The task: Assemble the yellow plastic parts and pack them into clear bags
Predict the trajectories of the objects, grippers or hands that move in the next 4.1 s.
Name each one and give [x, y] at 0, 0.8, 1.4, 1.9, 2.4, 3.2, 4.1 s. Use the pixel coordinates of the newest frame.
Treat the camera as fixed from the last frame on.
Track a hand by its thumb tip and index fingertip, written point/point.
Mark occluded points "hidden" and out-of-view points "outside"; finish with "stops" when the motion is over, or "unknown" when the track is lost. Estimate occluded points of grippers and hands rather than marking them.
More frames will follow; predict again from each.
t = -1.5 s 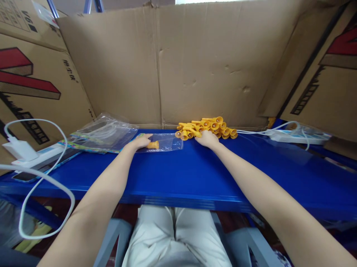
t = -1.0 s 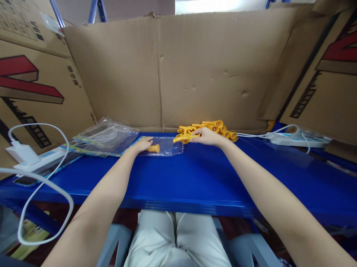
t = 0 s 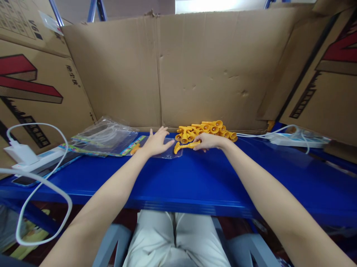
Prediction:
yellow plastic horn part: [187, 146] [171, 143] [166, 145] [164, 145] [163, 142] [162, 143] [157, 141]
left hand: [172, 141]/[170, 135] [157, 128]/[158, 132] [146, 131]/[151, 135] [151, 131]/[159, 136] [153, 128]/[160, 136] [161, 138]/[161, 139] [154, 137]/[154, 136]
right hand: [193, 151]/[194, 150] [176, 147]/[174, 142] [172, 151]/[172, 147] [173, 148]/[172, 149] [168, 146]/[170, 144] [166, 151]/[161, 151] [179, 135]/[174, 136]

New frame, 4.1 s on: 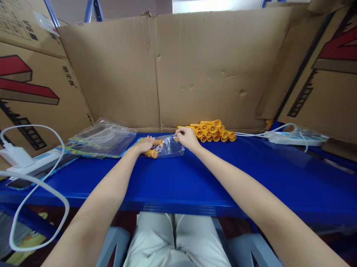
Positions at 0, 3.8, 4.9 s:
yellow plastic horn part: [178, 136] [169, 144] [166, 145]
right hand: [178, 135]/[173, 136] [176, 146]/[174, 145] [172, 149]/[166, 145]

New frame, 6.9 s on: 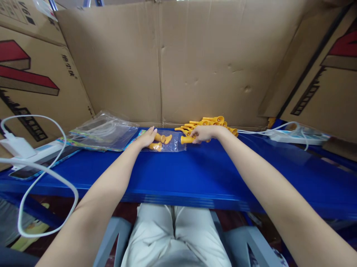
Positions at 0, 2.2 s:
yellow plastic horn part: [190, 139] [169, 139]
right hand: [193, 143]/[189, 141] [176, 143]/[169, 145]

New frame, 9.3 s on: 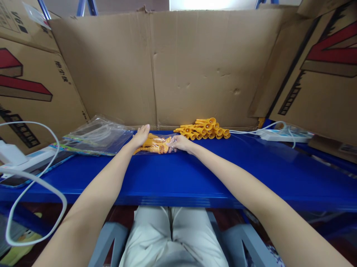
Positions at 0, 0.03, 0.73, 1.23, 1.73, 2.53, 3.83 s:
clear bag with colorful header: [155, 144] [154, 144] [154, 143] [158, 148] [168, 154] [173, 155] [169, 156]
left hand: [148, 125]/[148, 124] [148, 125]/[148, 124] [147, 138]/[150, 132] [151, 134]/[150, 138] [158, 137]/[156, 142] [156, 138]/[155, 138] [152, 138]/[155, 142]
right hand: [166, 145]/[171, 145] [165, 146]/[170, 146] [171, 144]/[173, 145] [181, 137]/[182, 139] [182, 135]/[185, 135] [183, 137]/[184, 137] [183, 138]/[186, 142]

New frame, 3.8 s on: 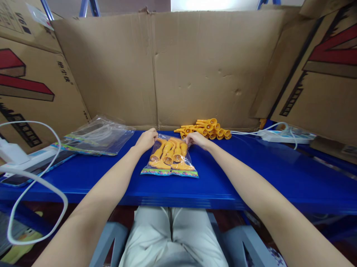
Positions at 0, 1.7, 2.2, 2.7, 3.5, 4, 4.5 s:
clear bag with colorful header: [170, 156] [274, 130] [246, 137] stops
left hand: [153, 138]/[156, 142] [152, 133]/[156, 129] [153, 133]/[156, 130] [153, 134]/[156, 130] [154, 135]/[157, 131] [155, 137]/[159, 132] [141, 141]/[138, 137]
right hand: [184, 138]/[187, 142] [263, 133]/[271, 129] [238, 136]/[246, 133] [230, 138]/[238, 132] [235, 138]/[239, 134] [232, 139]/[240, 133] [227, 127]/[228, 119]

